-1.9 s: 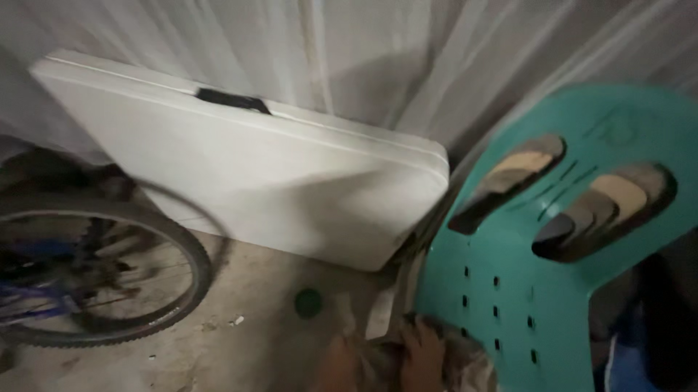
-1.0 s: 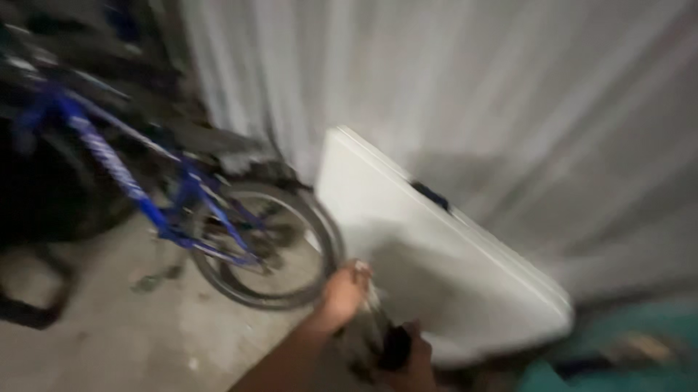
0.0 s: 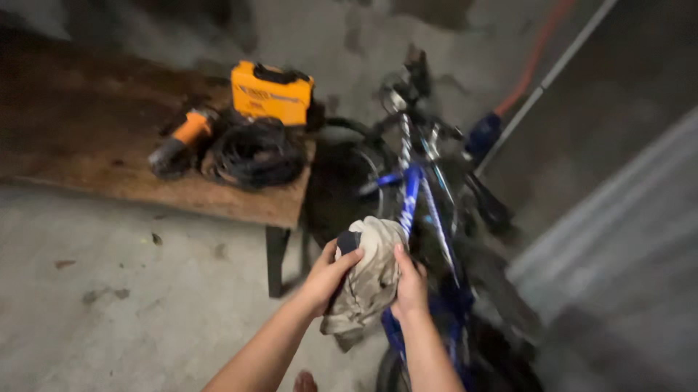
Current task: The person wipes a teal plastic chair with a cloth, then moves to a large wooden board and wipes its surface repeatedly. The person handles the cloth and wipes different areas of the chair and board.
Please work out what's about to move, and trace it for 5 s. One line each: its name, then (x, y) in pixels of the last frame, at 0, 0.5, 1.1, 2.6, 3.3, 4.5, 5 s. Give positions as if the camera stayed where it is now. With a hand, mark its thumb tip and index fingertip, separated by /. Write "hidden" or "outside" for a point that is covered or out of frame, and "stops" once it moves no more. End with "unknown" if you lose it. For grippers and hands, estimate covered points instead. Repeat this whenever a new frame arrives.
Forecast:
off-white cloth with navy trim: (362, 274) (279, 209) (232, 210) (119, 110) (124, 106) (110, 98) (86, 124)
left hand: (359, 252)/(355, 241) (276, 206)/(263, 187) (207, 209)/(208, 213) (87, 113)/(88, 108) (93, 96)/(88, 88) (77, 96)/(63, 79) (39, 98)/(38, 90)
right hand: (399, 251)/(386, 244) (306, 205)/(319, 191) (244, 229)/(233, 220) (108, 116)/(111, 99) (116, 117)/(126, 103) (89, 110)/(97, 98) (65, 142)/(74, 132)

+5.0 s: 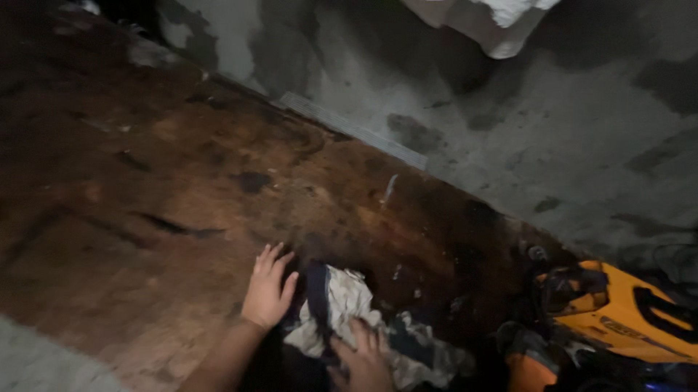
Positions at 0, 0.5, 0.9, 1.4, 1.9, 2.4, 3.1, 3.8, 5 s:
off-white cloth with navy trim: (351, 321) (313, 253) (303, 209) (316, 269) (341, 357) (351, 313) (190, 233) (371, 306) (243, 244)
left hand: (295, 273)/(290, 251) (254, 271)/(244, 252) (253, 267)/(241, 247) (259, 274)/(245, 249) (334, 311)/(333, 282) (303, 270)/(291, 261) (164, 237)/(155, 212) (213, 250)/(216, 234) (136, 216)/(136, 197)
right hand: (333, 367)/(335, 334) (291, 262)/(307, 237) (283, 206)/(299, 189) (286, 289)/(300, 266) (351, 368)/(338, 333) (367, 289)/(395, 255) (166, 268)/(207, 217) (347, 326)/(373, 316) (227, 270)/(252, 241)

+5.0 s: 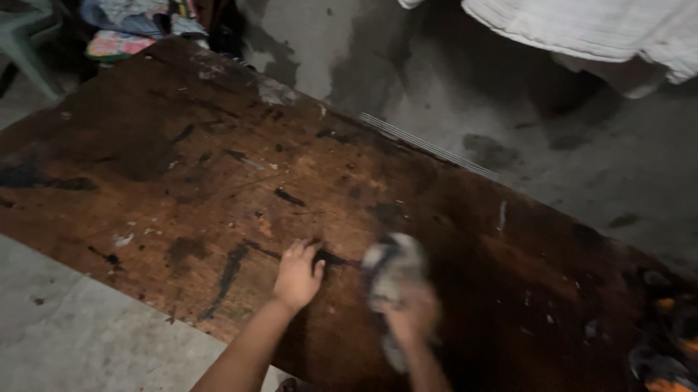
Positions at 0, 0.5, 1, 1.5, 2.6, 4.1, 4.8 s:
off-white cloth with navy trim: (395, 281) (521, 317) (380, 213) (551, 262) (342, 231) (247, 166) (254, 104)
left hand: (320, 261)/(317, 243) (351, 243)/(348, 225) (365, 231)/(361, 214) (383, 231)/(375, 218) (352, 216)/(345, 200) (224, 145)/(224, 135) (194, 113)/(194, 102)
right hand: (384, 306)/(403, 278) (520, 306)/(539, 310) (371, 235)/(384, 209) (550, 268)/(571, 267) (319, 271)/(337, 244) (241, 199)/(258, 162) (237, 117)/(271, 106)

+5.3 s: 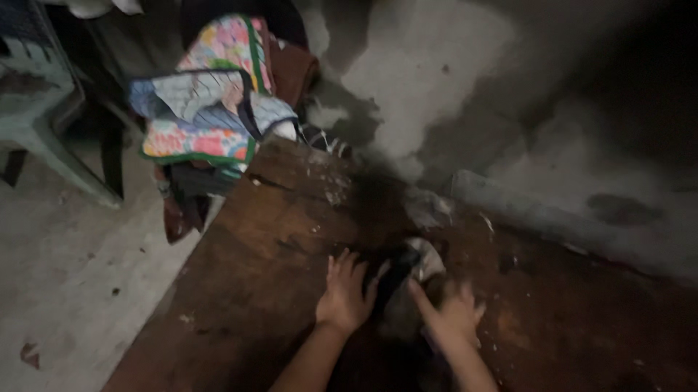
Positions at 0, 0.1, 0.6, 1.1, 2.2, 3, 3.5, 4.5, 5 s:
off-white cloth with navy trim: (410, 285) (414, 285) (423, 248) (428, 245) (386, 358) (302, 332) outside outside outside
left hand: (371, 279)/(362, 259) (370, 279)/(362, 259) (368, 274)/(361, 257) (371, 277)/(362, 262) (346, 287)/(339, 268) (242, 363)/(242, 341) outside/(334, 385) outside outside
right hand: (408, 290)/(444, 270) (394, 277)/(424, 255) (404, 206)/(412, 193) (415, 217)/(431, 202) (355, 345)/(351, 311) (263, 310)/(259, 288) outside/(397, 367) outside outside

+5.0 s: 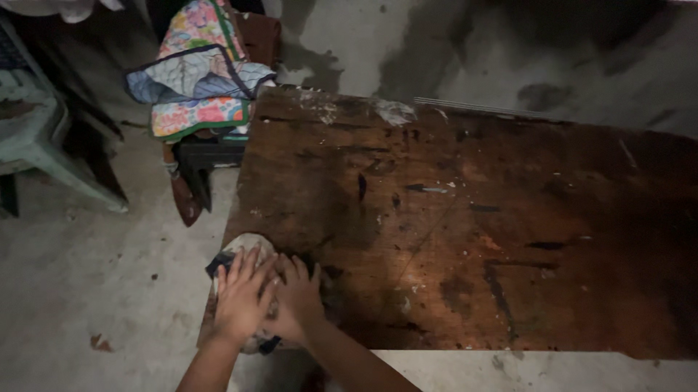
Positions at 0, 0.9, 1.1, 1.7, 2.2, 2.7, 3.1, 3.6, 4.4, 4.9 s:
off-white cloth with navy trim: (253, 283) (349, 286) (399, 298) (591, 320) (641, 318) (681, 301) outside outside outside (616, 276)
left hand: (275, 279)/(268, 253) (369, 288)/(363, 261) (416, 305)/(411, 277) (615, 344)/(612, 313) (663, 337)/(658, 311) outside outside outside outside (608, 283)/(605, 257)
right hand: (250, 317)/(270, 261) (360, 333)/(378, 288) (409, 343)/(429, 305) (597, 368)/(636, 347) (653, 360)/(687, 341) (696, 345)/outside outside outside outside (618, 304)/(632, 277)

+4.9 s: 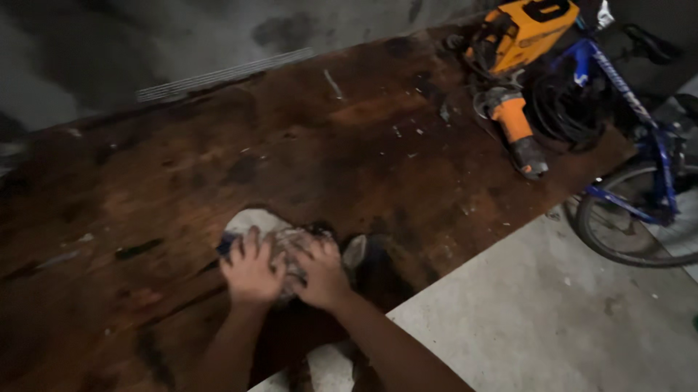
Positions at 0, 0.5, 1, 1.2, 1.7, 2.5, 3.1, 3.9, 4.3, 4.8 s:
off-white cloth with navy trim: (281, 248) (304, 242) (352, 178) (355, 149) (352, 121) (336, 211) (316, 242) (300, 287) (384, 194) (354, 194)
left hand: (283, 257)/(269, 232) (322, 243)/(304, 219) (369, 179)/(359, 158) (369, 151)/(358, 132) (364, 114)/(353, 101) (355, 220)/(341, 199) (252, 274)/(231, 261) (229, 306)/(211, 297) (289, 249)/(273, 241) (278, 229)/(257, 216)
right hand: (289, 279)/(288, 245) (332, 261)/(324, 237) (376, 194)/(371, 173) (375, 157)/(372, 140) (372, 129)/(368, 108) (364, 230)/(359, 208) (310, 272)/(287, 245) (266, 338)/(242, 322) (383, 210)/(375, 177) (351, 219)/(340, 187)

